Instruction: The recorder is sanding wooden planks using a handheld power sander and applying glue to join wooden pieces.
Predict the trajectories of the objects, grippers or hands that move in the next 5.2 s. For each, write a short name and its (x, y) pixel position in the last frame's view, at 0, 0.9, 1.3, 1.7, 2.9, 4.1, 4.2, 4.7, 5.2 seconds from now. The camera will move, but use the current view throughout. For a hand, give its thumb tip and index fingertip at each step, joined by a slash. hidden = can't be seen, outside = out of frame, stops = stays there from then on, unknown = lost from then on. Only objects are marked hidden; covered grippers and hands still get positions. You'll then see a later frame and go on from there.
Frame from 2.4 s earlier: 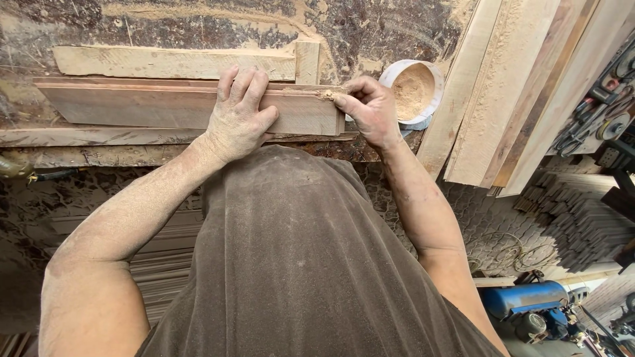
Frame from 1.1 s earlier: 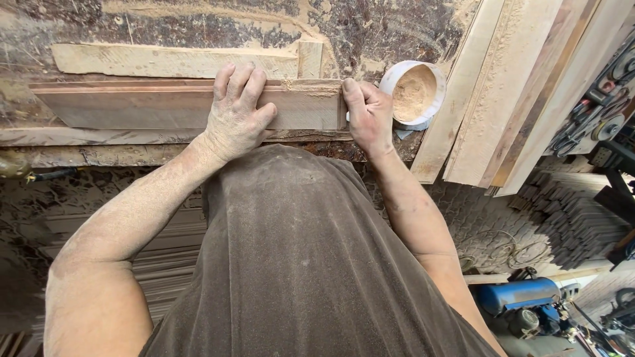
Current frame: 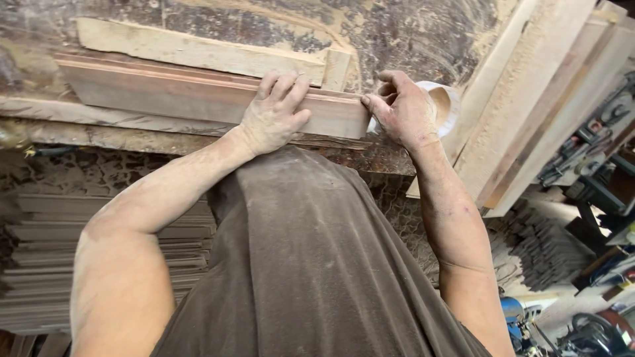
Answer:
small white glue bottle: (372, 124) (372, 124) (376, 128) (395, 133) (397, 126) (394, 126) (389, 125) (397, 124) (399, 125)
left hand: (300, 123)/(297, 117) (302, 140)/(300, 114) (300, 140)/(297, 118) (300, 142)/(302, 115) (301, 139)/(302, 115) (301, 128)/(302, 113) stops
right hand: (364, 100)/(386, 77) (407, 146)/(416, 131) (374, 131)/(390, 116) (388, 138)/(407, 121) (390, 133)/(404, 112) (385, 132)/(400, 109) (383, 131)/(397, 109) (391, 131)/(404, 109) (389, 132)/(404, 110)

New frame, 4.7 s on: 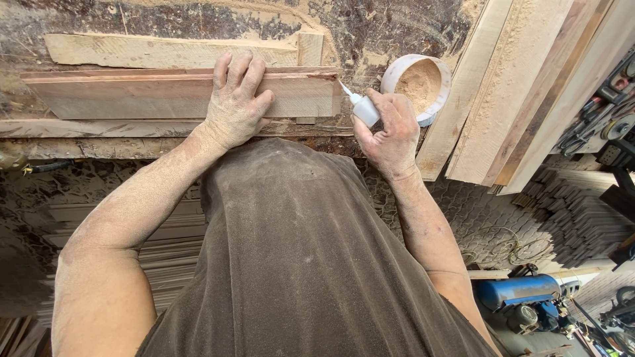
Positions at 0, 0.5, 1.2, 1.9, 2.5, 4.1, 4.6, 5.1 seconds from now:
pinkish grooved wooden plank: (185, 95) (187, 93) (185, 92) (188, 92) (149, 99) (103, 98) stops
small white glue bottle: (364, 109) (366, 111) (336, 109) (354, 110) (388, 158) (366, 136) stops
power sander with yellow disc: (7, 156) (7, 156) (7, 156) (7, 156) (7, 156) outside outside outside
left hand: (268, 117)/(265, 101) (269, 117)/(268, 98) (275, 110)/(265, 104) (276, 118)/(271, 101) (243, 137)/(218, 112) outside outside (115, 258)/(109, 229)
right hand: (360, 117)/(370, 92) (358, 118)/(371, 93) (330, 119)/(340, 92) (347, 119)/(359, 96) (378, 161)/(395, 148) (227, 178)/(232, 176) (18, 208)/(26, 184) (66, 219)/(80, 195)

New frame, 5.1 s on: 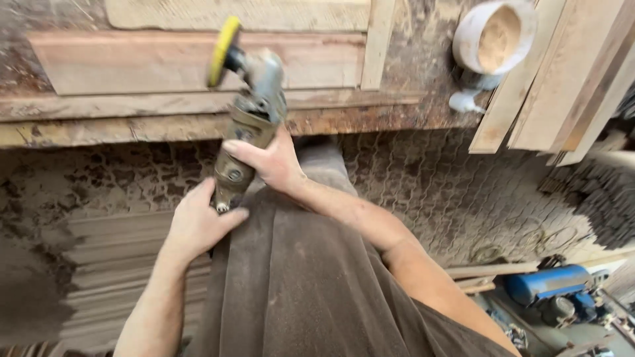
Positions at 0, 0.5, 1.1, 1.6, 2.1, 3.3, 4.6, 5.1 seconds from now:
power sander with yellow disc: (248, 124) (293, 123) (375, 98) (322, 105) outside (143, 119) (247, 93) (77, 144)
left hand: (249, 209)/(234, 183) (276, 188)/(274, 187) (323, 156)/(312, 154) (300, 154)/(286, 156) (115, 190)/(138, 198) (213, 167)/(208, 170) (268, 152)/(258, 157) (160, 188)/(178, 195)
right hand: (233, 147)/(233, 130) (263, 147)/(255, 113) (341, 118)/(323, 107) (311, 117)/(297, 104) (61, 160)/(72, 136) (189, 128)/(182, 120) (267, 113)/(255, 104) (124, 160)/(128, 134)

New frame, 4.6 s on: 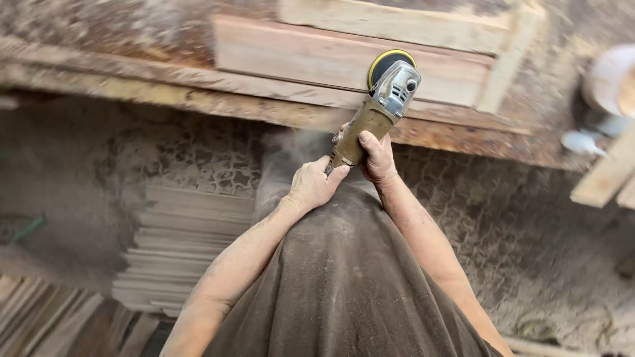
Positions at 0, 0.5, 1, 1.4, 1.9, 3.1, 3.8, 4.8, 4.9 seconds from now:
pinkish grooved wooden plank: (352, 62) (352, 62) (352, 62) (352, 62) (352, 62) (352, 62) (339, 75) (400, 48) (365, 51)
power sander with yellow disc: (374, 117) (228, 119) (398, 129) (386, 133) (225, 114) (198, 184) (218, 240) (177, 207) (169, 206)
left hand: (345, 169)/(330, 170) (237, 172)/(245, 183) (368, 173)/(352, 170) (354, 180)/(338, 179) (231, 165)/(237, 171) (236, 204)/(212, 173) (238, 245)/(223, 234) (194, 214)/(174, 195) (189, 210)/(164, 194)
right hand: (361, 135)/(348, 125) (221, 140)/(228, 119) (388, 146)/(378, 132) (372, 151)/(363, 138) (218, 137)/(223, 120) (356, 157)/(346, 146) (273, 61)/(279, 34) (463, 41)/(452, 60) (408, 75)/(409, 86)

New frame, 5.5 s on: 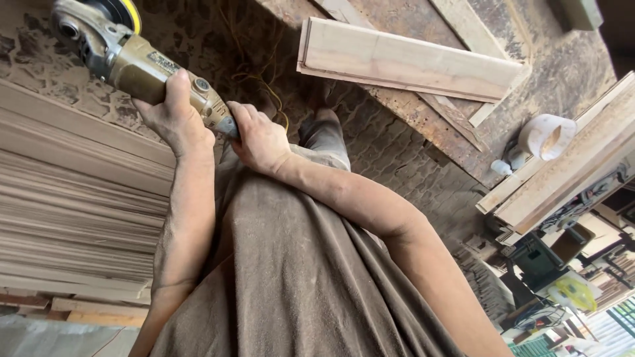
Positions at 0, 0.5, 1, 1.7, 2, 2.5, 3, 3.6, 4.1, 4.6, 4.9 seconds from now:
pinkish grooved wooden plank: (409, 62) (409, 62) (411, 34) (417, 33) (416, 36) (416, 36) (363, 54) (376, 11) (432, 66) (435, 81) (439, 83)
power sander with yellow disc: (139, 69) (160, 65) (246, 82) (263, 75) (260, 74) (254, 89) (181, 121) (225, 121) (413, 166) (420, 168) (423, 168)
left hand: (179, 75)/(147, 65) (187, 75)/(143, 61) (259, 107)/(232, 77) (273, 103)/(250, 68) (270, 101)/(250, 71) (265, 116)/(239, 83) (213, 144)/(184, 110) (260, 163)/(232, 109) (420, 194)/(405, 153) (431, 195)/(413, 163) (433, 194)/(416, 160)
right hand: (232, 138)/(230, 99) (248, 141)/(240, 100) (342, 60)/outside (348, 53)/outside (349, 55)/outside (345, 59)/outside (348, 31)/(356, 28) (482, 129)/(493, 131) (447, 144)/(452, 132) (448, 138)/(456, 122) (449, 137)/(457, 121)

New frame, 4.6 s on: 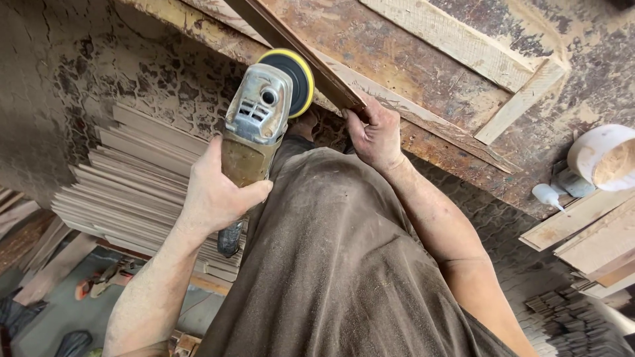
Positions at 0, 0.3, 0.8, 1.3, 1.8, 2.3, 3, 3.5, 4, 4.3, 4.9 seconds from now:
pinkish grooved wooden plank: (283, 40) (288, 40) (288, 48) (294, 50) (292, 47) (292, 49) (293, 43) (298, 47) (299, 51) (301, 51) (305, 53)
power sander with yellow disc: (248, 149) (255, 148) (294, 179) (261, 153) (267, 151) (299, 175) (271, 147) (264, 151) (265, 154) (271, 160) (295, 175)
left hand: (266, 183)/(245, 144) (272, 181)/(252, 140) (297, 212)/(280, 179) (276, 187)/(257, 155) (282, 183)/(264, 146) (302, 204)/(284, 173) (283, 178)/(264, 146) (280, 181)/(260, 147) (280, 186)/(262, 148) (284, 190)/(265, 153) (300, 204)/(283, 170)
right hand: (348, 111)/(347, 88) (347, 109)/(346, 86) (338, 114)/(343, 85) (347, 117)/(347, 112) (349, 117)/(347, 112) (351, 115)/(347, 113) (351, 113)/(350, 111) (353, 108)/(348, 86) (356, 107)/(346, 78) stops

